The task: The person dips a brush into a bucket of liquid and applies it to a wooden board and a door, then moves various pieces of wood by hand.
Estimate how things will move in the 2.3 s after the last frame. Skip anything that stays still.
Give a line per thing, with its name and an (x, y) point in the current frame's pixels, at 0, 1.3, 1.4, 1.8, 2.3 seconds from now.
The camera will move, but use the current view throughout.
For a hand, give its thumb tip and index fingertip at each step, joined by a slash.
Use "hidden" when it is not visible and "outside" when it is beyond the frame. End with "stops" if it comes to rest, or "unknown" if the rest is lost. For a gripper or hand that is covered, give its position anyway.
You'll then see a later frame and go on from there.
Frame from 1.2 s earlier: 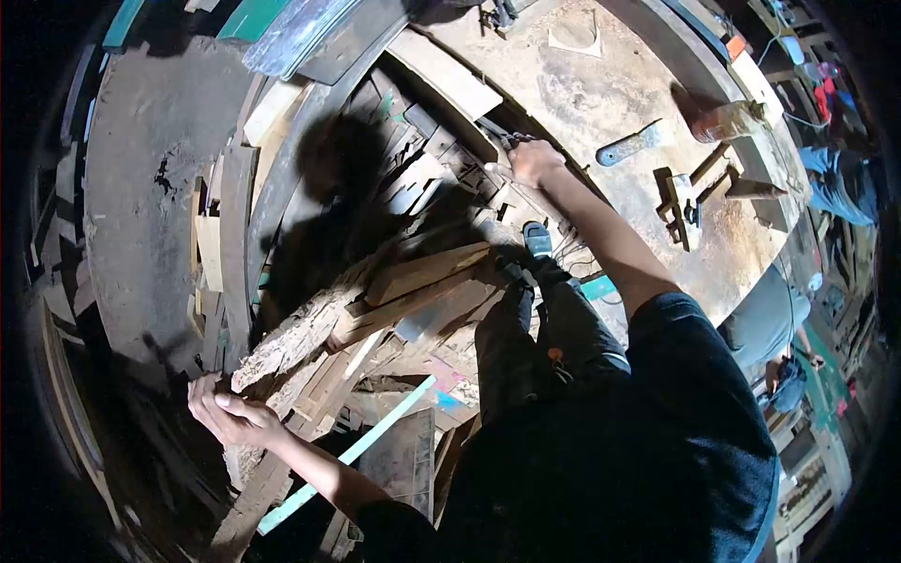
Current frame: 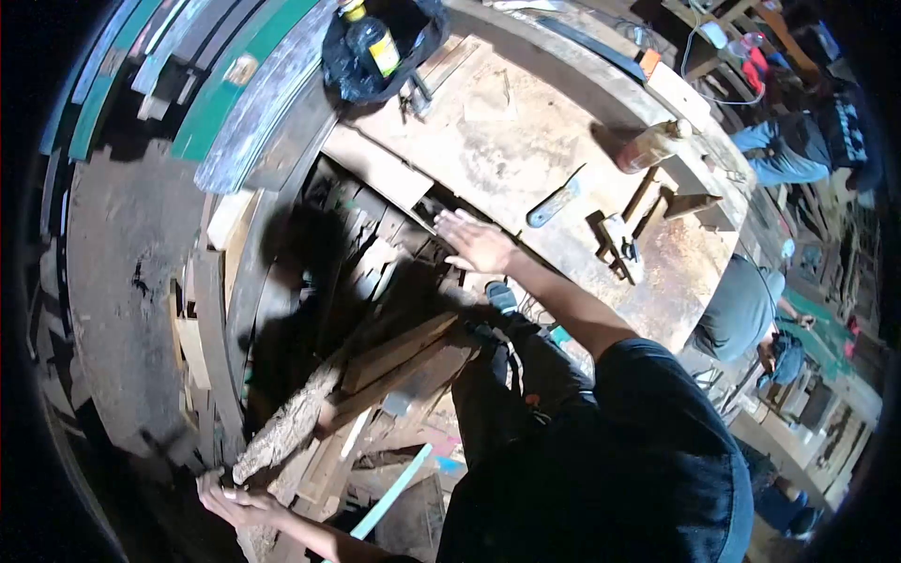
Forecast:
rough rotten wooden plank: (293, 419) (279, 416) (280, 415) (286, 415) (332, 386)
left hand: (220, 489)/(210, 472) (217, 488)/(212, 467) (217, 489)/(212, 468) (221, 491)/(210, 469) (336, 427)/(319, 407)
right hand: (448, 262)/(440, 227) (447, 259)/(442, 232) (442, 259)/(446, 236) (417, 239)/(424, 207) (471, 275)/(469, 245)

